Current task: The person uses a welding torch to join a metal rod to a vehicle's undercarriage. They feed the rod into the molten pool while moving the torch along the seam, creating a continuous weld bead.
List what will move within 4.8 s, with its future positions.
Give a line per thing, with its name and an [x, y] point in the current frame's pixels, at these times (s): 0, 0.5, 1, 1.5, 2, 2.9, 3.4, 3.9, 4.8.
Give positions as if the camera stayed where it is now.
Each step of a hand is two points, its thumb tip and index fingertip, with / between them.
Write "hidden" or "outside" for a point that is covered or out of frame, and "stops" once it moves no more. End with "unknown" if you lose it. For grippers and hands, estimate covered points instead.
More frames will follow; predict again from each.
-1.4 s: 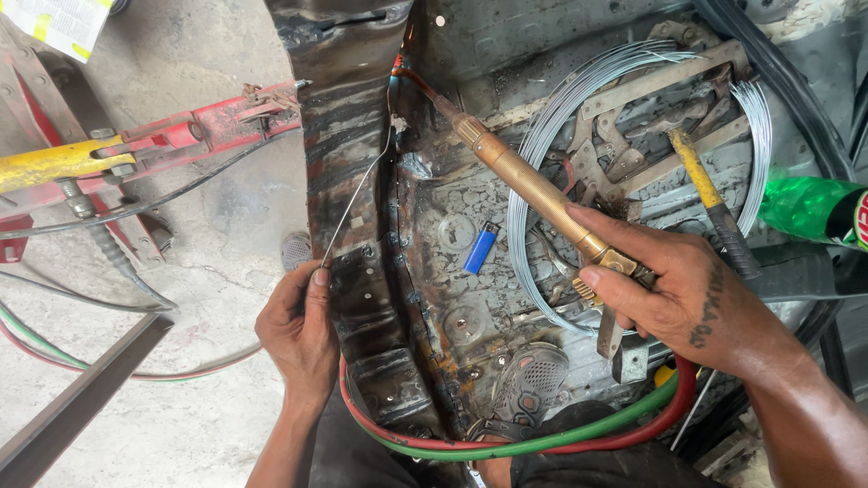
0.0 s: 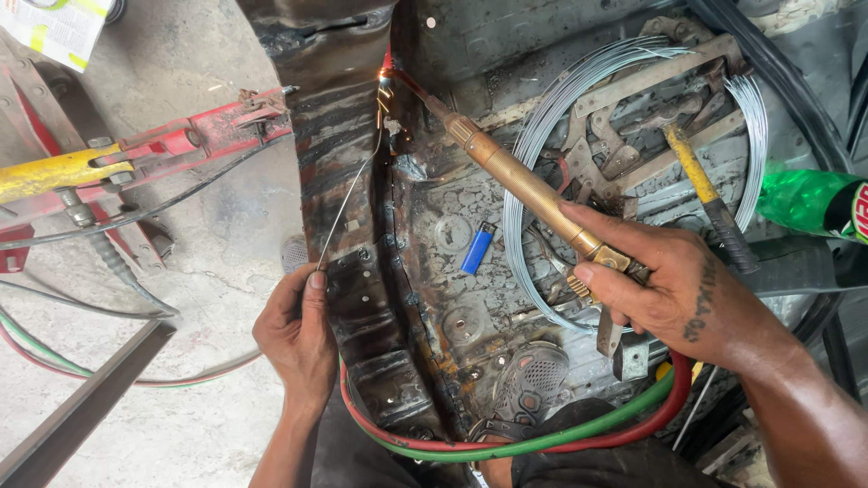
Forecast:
thin bent metal filler rod: [346, 202] [345, 196] [344, 196] [344, 197] [346, 196] [345, 190] [345, 191] [342, 189] [341, 185]
left hand: [317, 278]/[323, 267] [315, 274]/[322, 264] [316, 273]/[320, 263] [316, 274]/[320, 263] [319, 272]/[321, 261] [317, 266]/[320, 257] [319, 264]/[321, 255] stops

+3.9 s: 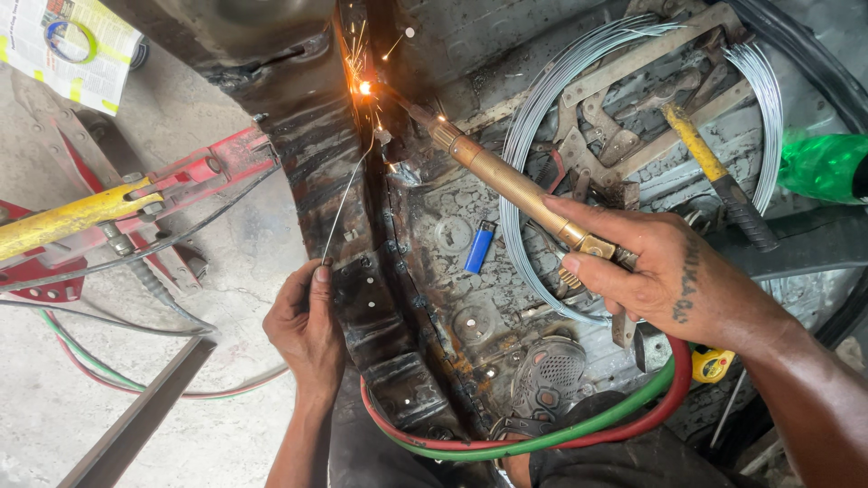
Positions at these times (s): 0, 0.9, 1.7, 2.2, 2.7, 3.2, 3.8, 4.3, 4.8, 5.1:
left hand: [323, 272]/[325, 264] [322, 270]/[325, 262] [324, 269]/[325, 259] [323, 266]/[324, 257] [322, 263]/[324, 255] [322, 262]/[323, 255] [322, 259]/[325, 254] stops

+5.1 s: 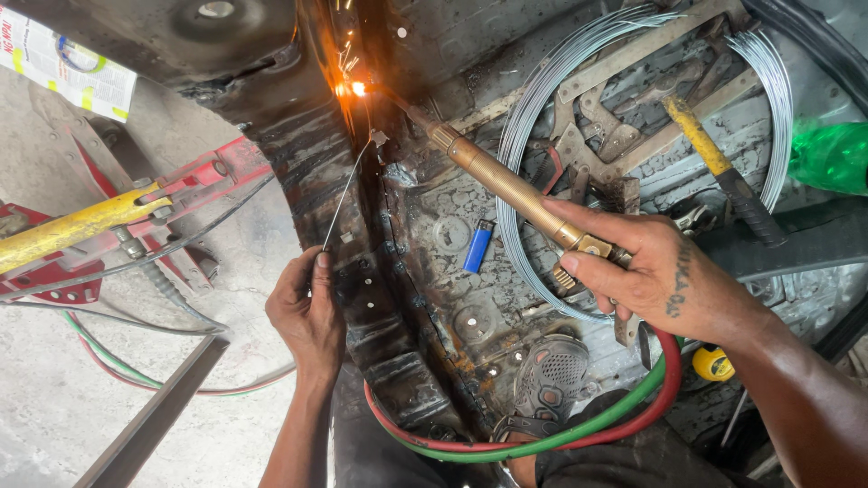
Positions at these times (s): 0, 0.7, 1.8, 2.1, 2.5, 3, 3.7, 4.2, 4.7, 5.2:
left hand: [323, 257]/[326, 252] [323, 253]/[326, 247] [321, 252]/[324, 245] [321, 250]/[324, 243] [321, 249]/[324, 243] [320, 248]/[324, 242] [316, 247]/[320, 241] [314, 244]/[318, 239] stops

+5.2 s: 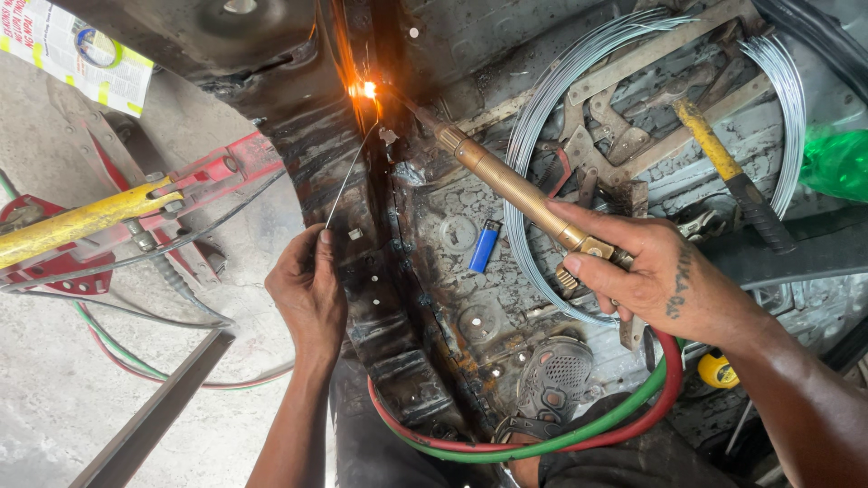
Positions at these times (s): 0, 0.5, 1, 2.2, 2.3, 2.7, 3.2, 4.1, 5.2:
thin bent metal filler rod: [346, 182] [356, 226] [370, 229] [398, 246] [370, 236] [360, 206] [363, 194] stops
left hand: [326, 233]/[330, 230] [347, 293]/[342, 272] [384, 290]/[390, 283] [396, 299]/[403, 301] [380, 297]/[394, 295] [373, 264]/[384, 264] [374, 249]/[384, 247] [369, 246]/[381, 246] [369, 240]/[379, 243]

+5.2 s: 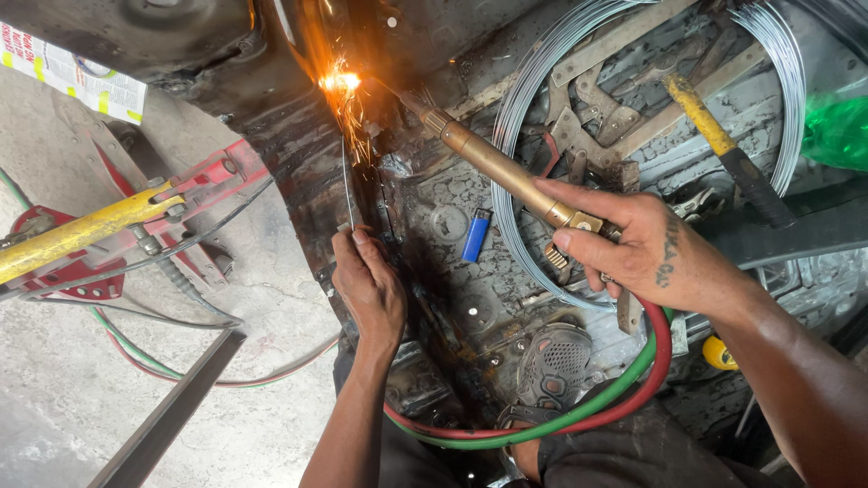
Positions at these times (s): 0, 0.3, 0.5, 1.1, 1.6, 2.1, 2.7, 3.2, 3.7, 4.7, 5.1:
left hand: [358, 232]/[368, 235] [358, 232]/[368, 235] [359, 231]/[369, 233] [357, 227]/[368, 230] [358, 227]/[369, 230] [357, 225]/[366, 228] [354, 224]/[365, 229] [354, 221]/[365, 227] stops

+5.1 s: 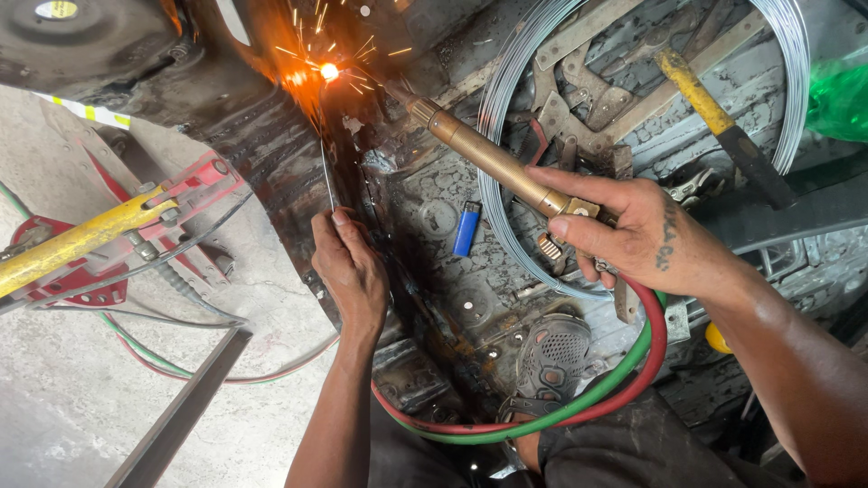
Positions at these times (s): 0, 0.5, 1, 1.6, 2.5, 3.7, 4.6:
left hand: [338, 213]/[351, 222] [338, 214]/[351, 221] [339, 212]/[350, 219] [339, 211]/[350, 220] [341, 208]/[350, 213] [347, 224]/[350, 204] [349, 235]/[348, 215]
right hand: [557, 230]/[530, 174] [557, 230]/[530, 174] [556, 232]/[530, 174] [552, 232]/[526, 173] [550, 233]/[522, 172] [544, 238]/[518, 175] [542, 241]/[520, 180]

